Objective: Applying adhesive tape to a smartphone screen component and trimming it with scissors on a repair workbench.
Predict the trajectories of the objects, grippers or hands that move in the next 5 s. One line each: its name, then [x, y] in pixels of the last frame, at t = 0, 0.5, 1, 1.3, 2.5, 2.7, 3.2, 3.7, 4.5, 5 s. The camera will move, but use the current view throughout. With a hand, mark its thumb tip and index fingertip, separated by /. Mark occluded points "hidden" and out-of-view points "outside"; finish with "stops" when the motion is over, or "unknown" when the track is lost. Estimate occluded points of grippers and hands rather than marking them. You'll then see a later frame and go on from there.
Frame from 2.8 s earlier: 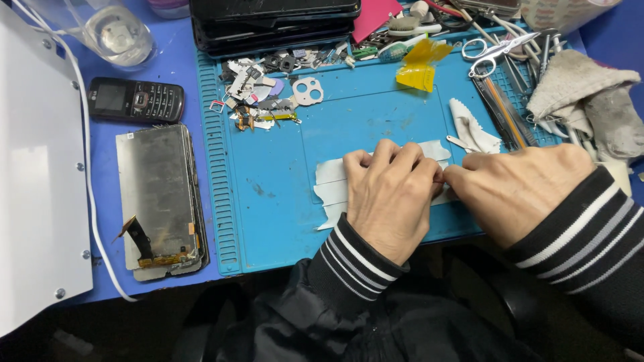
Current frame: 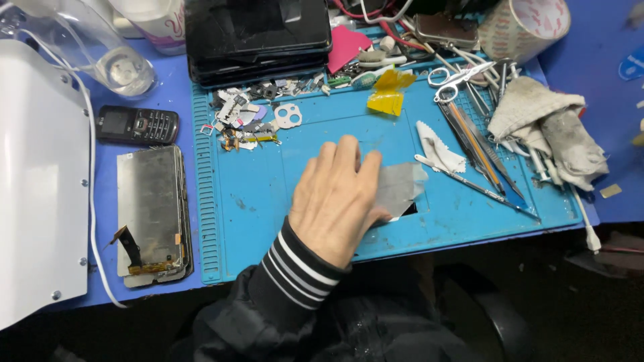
tape-covered smartphone screen: [382, 193] [289, 162] [314, 187] [297, 182] [358, 207] [349, 205] [335, 216] [339, 197] [329, 197] [331, 197]
left hand: [380, 208]/[368, 164] [297, 176]/[270, 140] [317, 181]/[300, 152] [293, 177]/[268, 155] [353, 218]/[343, 212] [344, 208]/[342, 212] [336, 200]/[341, 177] [329, 192]/[330, 179] [320, 190]/[309, 164] [323, 193]/[311, 167]

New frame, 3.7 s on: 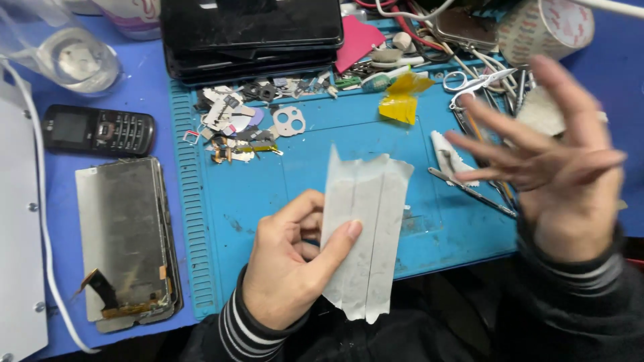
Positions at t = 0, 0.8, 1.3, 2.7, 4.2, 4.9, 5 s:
tape-covered smartphone screen: [364, 237] [352, 236] [355, 237] [343, 251] stops
small metal scissors: [477, 84] [486, 82] [491, 80] [429, 204] [404, 211] [396, 212] [397, 212]
left hand: [354, 232]/[352, 214] [343, 230]/[327, 194] [346, 233]/[330, 199] [343, 223]/[339, 197] [345, 237]/[345, 204] stops
right hand: [603, 148]/[538, 69] [451, 108]/[449, 86] [455, 108]/[459, 91] [445, 246]/[447, 203] [402, 236]/[413, 213] [398, 230]/[407, 206] [397, 230]/[410, 206]

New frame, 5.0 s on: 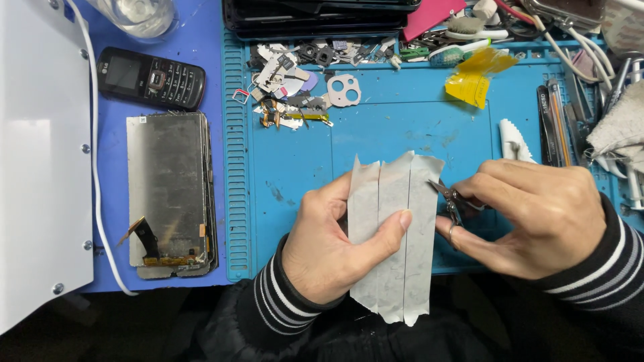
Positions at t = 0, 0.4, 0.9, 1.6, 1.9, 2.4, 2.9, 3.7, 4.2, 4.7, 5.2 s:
tape-covered smartphone screen: [392, 239] [393, 241] [392, 242] [391, 241] [394, 243] [396, 244] [398, 249] [400, 257] [402, 264] stops
small metal scissors: [451, 202] [453, 200] [457, 200] [479, 227] [471, 222] [458, 209] [453, 203] [459, 206] [473, 218] [483, 227] [491, 225]
left hand: [400, 227]/[404, 193] [400, 226]/[402, 196] [399, 227]/[402, 195] [398, 227]/[400, 194] [402, 230]/[402, 196] [404, 233]/[406, 201] [404, 235]/[407, 203] [405, 243]/[405, 215] [408, 251]/[415, 216] [416, 258]/[424, 232] [419, 263]/[433, 208]
right hand: [447, 221]/[467, 198] [450, 223]/[470, 206] [456, 222]/[468, 202] [469, 266]/[489, 249] [457, 261]/[486, 251] [444, 246]/[465, 229] [433, 246]/[457, 207] [440, 260]/[467, 223] [469, 273]/[485, 230] [484, 278]/[497, 227] [503, 276]/[506, 236]

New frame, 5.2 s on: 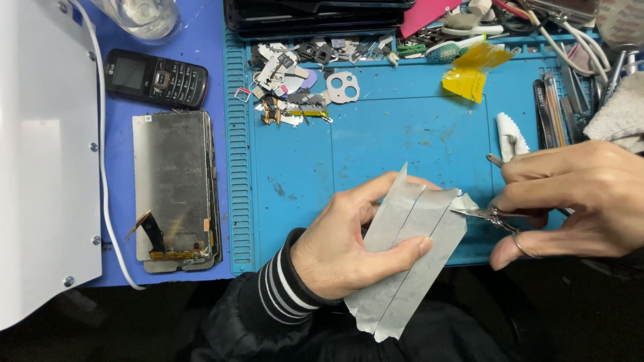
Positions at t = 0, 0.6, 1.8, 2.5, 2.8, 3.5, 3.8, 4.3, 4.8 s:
small metal scissors: [493, 216] [488, 225] [486, 210] [489, 226] [482, 232] [484, 232] [481, 226] [494, 223] [497, 227]
left hand: [419, 253]/[433, 199] [417, 245]/[418, 174] [416, 244]/[409, 156] [423, 253]/[416, 173] [424, 259]/[422, 163] [428, 256]/[418, 160] [428, 257]/[419, 160] [428, 256]/[419, 160] [423, 247]/[408, 153]
right hand: [505, 267]/[508, 227] [498, 282]/[498, 230] [500, 263]/[508, 219] [501, 281]/[505, 230] [502, 286]/[492, 227] [509, 289]/[495, 230] [513, 280]/[493, 235] [519, 277]/[490, 220] [517, 287]/[505, 234]

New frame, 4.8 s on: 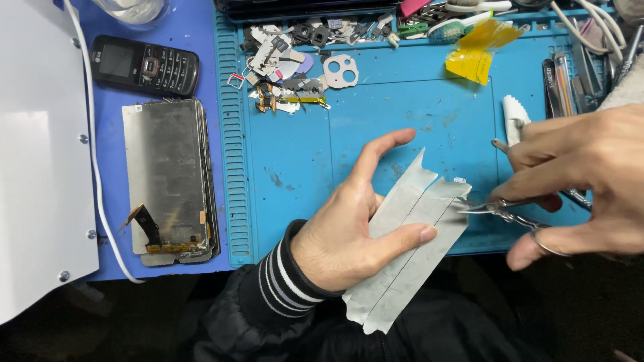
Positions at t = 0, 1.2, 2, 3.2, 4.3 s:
small metal scissors: [499, 210] [511, 214] [487, 214] [485, 205] [498, 208]
left hand: [422, 233]/[408, 133] [435, 247]/[431, 207] [431, 249]/[445, 190] [433, 248]/[443, 190] [425, 228]/[420, 137]
right hand: [518, 270]/[507, 217] [541, 278]/[533, 232] [507, 269]/[504, 217] [516, 259]/[490, 215] [515, 266]/[495, 207]

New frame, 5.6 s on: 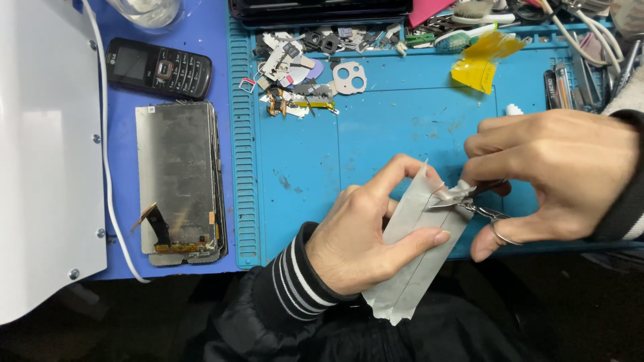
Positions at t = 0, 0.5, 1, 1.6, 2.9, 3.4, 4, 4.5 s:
small metal scissors: [473, 206] [477, 203] [491, 186] [487, 206] [466, 205] [467, 204] [463, 203] [455, 206]
right hand: [486, 262]/[490, 193] [503, 255]/[475, 209] [519, 253]/[498, 188] [503, 262]/[504, 206] [494, 261]/[475, 161] [489, 265]/[471, 168] [481, 255]/[477, 158] [472, 262]/[464, 163]

